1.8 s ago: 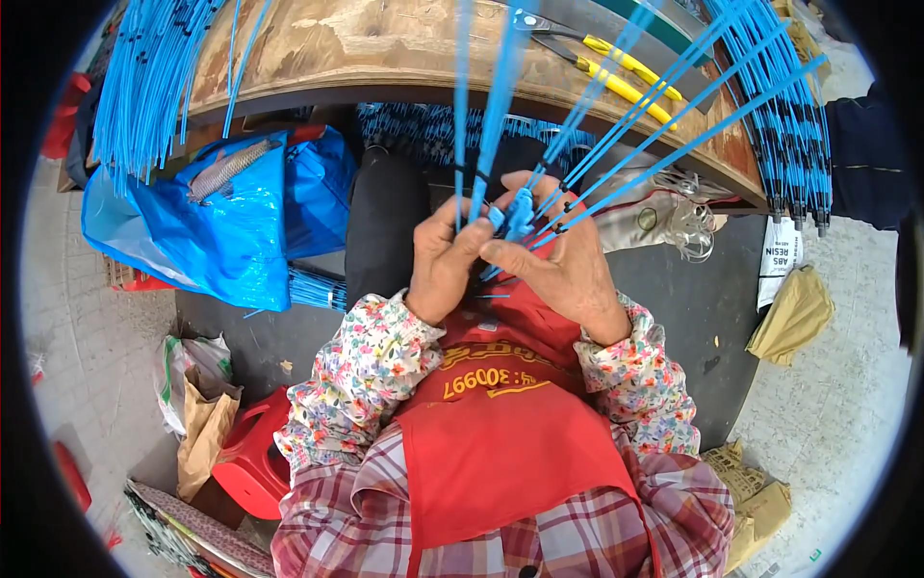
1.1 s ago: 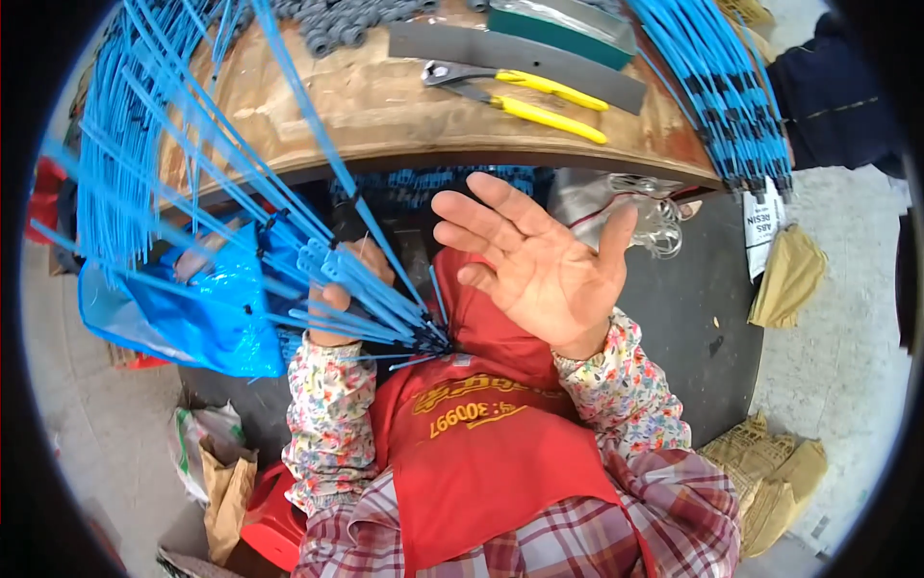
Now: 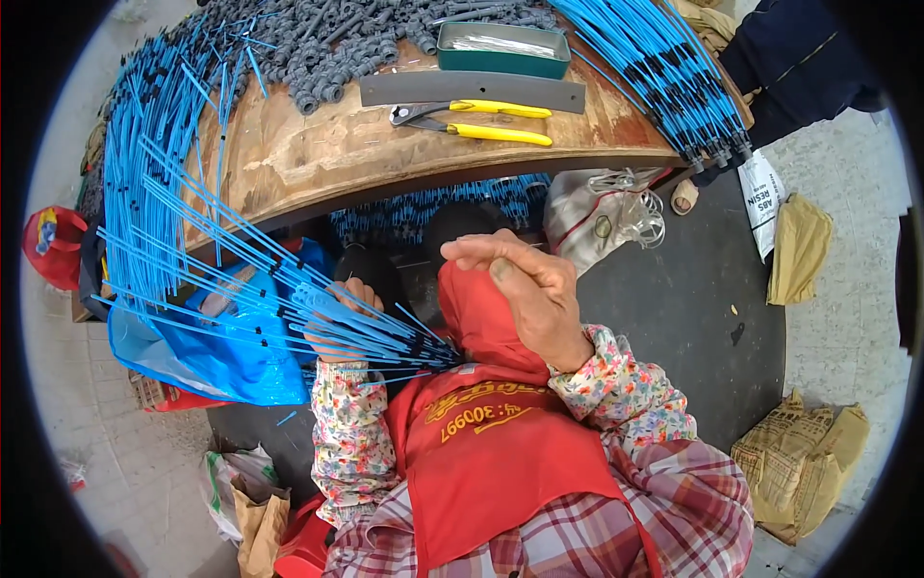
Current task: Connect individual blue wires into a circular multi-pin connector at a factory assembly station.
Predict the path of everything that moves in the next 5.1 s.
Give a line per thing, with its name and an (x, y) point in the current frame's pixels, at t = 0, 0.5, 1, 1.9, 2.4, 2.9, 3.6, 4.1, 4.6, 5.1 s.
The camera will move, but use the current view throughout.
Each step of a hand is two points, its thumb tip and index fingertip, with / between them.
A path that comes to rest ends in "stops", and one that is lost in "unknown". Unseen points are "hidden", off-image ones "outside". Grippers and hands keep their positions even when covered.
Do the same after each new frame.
blue rib bundle with gray hub: (296, 299) (300, 297) (298, 289) (306, 297) (335, 276) (375, 276) (386, 274) (385, 271) (388, 275) (399, 277)
left hand: (318, 301)/(345, 308) (316, 300)/(346, 306) (312, 292)/(340, 296) (333, 315)/(361, 322) (382, 284)/(388, 270) (384, 289)/(413, 284) (404, 299)/(414, 301) (426, 301)/(420, 292) (413, 310)/(417, 304) (419, 304)/(418, 298)
right hand: (497, 264)/(460, 245) (496, 260)/(467, 265) (496, 250)/(471, 237) (403, 358)/(392, 331) (412, 325)/(425, 305) (433, 311)/(437, 302) (427, 308)/(429, 294) (436, 307)/(436, 296) (434, 319)/(430, 314) (436, 311)/(433, 306)

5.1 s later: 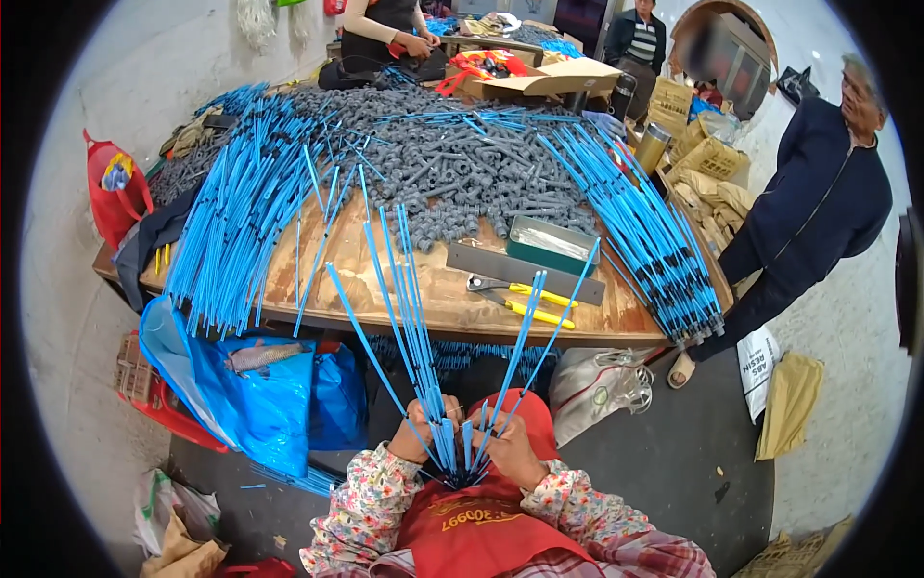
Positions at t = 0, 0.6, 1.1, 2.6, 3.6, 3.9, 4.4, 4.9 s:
blue rib bundle with gray hub: (445, 402) (429, 393) (415, 386) (338, 369) (366, 378) (367, 375) (343, 380) (411, 391)
left hand: (456, 425)/(453, 421) (445, 426)/(444, 429) (436, 401)/(427, 409) (351, 395)/(367, 394) (382, 394)/(394, 413) (387, 396)/(390, 408) (345, 387)/(363, 396) (417, 392)/(416, 393)
right hand: (468, 432)/(464, 430) (460, 432)/(458, 430) (458, 414)/(453, 413) (492, 391)/(487, 394) (424, 197)/(428, 199) (426, 190)/(429, 194) (454, 261)/(456, 249) (467, 401)/(460, 385)

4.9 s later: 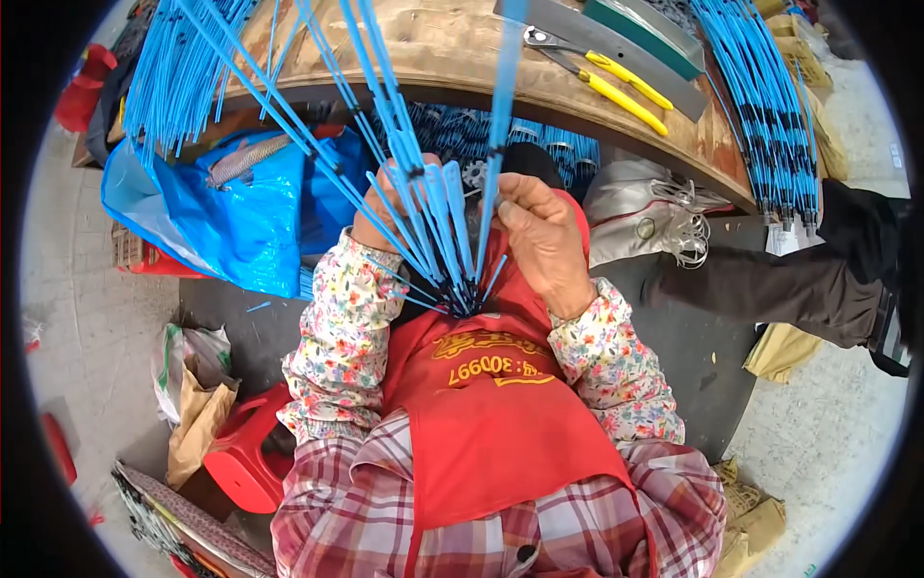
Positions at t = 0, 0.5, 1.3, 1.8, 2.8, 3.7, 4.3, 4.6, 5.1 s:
blue rib bundle with gray hub: (426, 181) (504, 227) (450, 223) (341, 207) (312, 267) (435, 212) (435, 231) (447, 205) (444, 169)
left hand: (434, 182)/(433, 183) (494, 221)/(491, 232) (469, 250)/(467, 248) (395, 239)/(403, 213) (372, 260)/(383, 238) (460, 245)/(450, 183) (464, 272)/(451, 206) (470, 261)/(454, 199) (475, 233)/(464, 175)
right hand: (505, 203)/(498, 178) (516, 244)/(517, 230) (491, 269)/(496, 247) (437, 259)/(440, 253) (411, 273)/(423, 267) (466, 243)/(461, 222) (466, 259)/(458, 237) (475, 259)/(463, 237) (512, 207)/(510, 189)

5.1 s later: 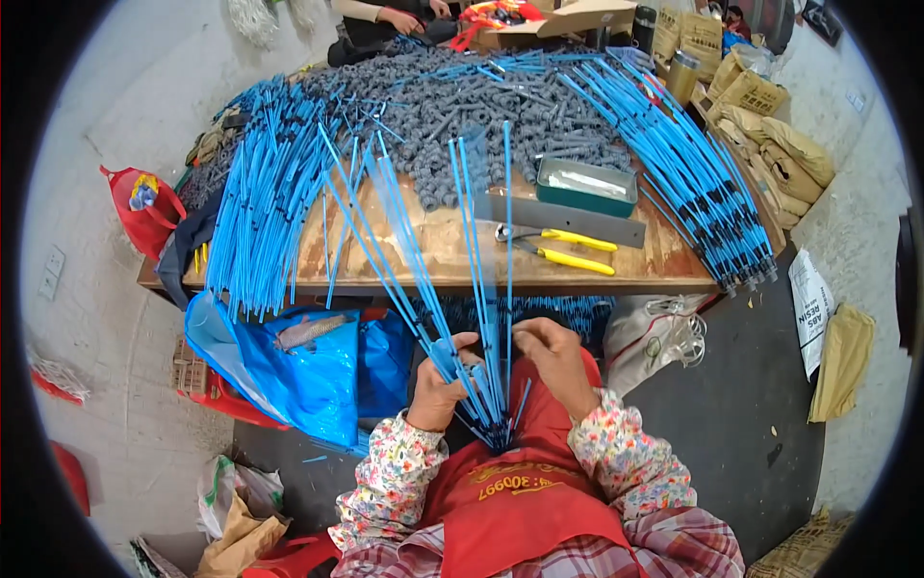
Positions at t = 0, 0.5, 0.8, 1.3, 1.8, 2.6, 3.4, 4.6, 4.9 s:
blue rib bundle with gray hub: (455, 340) (466, 343) (485, 342) (510, 300) (561, 331) (579, 358) (555, 360) (599, 374) (599, 374)
left hand: (481, 382)/(471, 342) (486, 378)/(468, 344) (494, 385)/(476, 346) (489, 382)/(481, 338) (528, 396)/(531, 375) (536, 415)/(529, 402) (526, 401)/(516, 391) (554, 414)/(546, 417) (545, 410)/(536, 417)
right hand: (508, 359)/(506, 346) (497, 394)/(488, 361) (498, 390)/(495, 366) (503, 364)/(508, 341) (535, 377)/(534, 359) (556, 392)/(558, 371) (531, 402)/(539, 371) (560, 406)/(559, 374) (554, 410)/(557, 378)

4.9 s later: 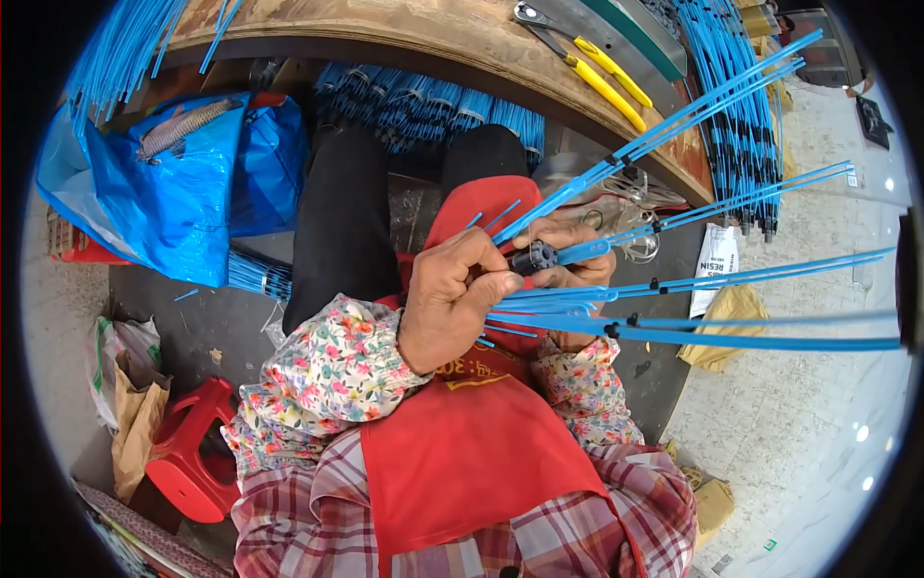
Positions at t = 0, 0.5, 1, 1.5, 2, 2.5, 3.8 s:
blue rib bundle with gray hub: (606, 253) (576, 238) (552, 220) (468, 86) (405, 74) (340, 89) (447, 138)
left hand: (515, 277)/(496, 284) (493, 266)/(478, 269) (471, 239)/(455, 240) (457, 189)/(453, 158) (419, 175)/(414, 136) (373, 147)/(371, 133) (444, 221)/(439, 209)
right hand: (530, 282)/(544, 237) (515, 276)/(522, 237) (516, 265)/(515, 226) (461, 128)/(482, 114) (419, 127)/(437, 107) (430, 214)/(434, 157) (457, 200)/(463, 189)

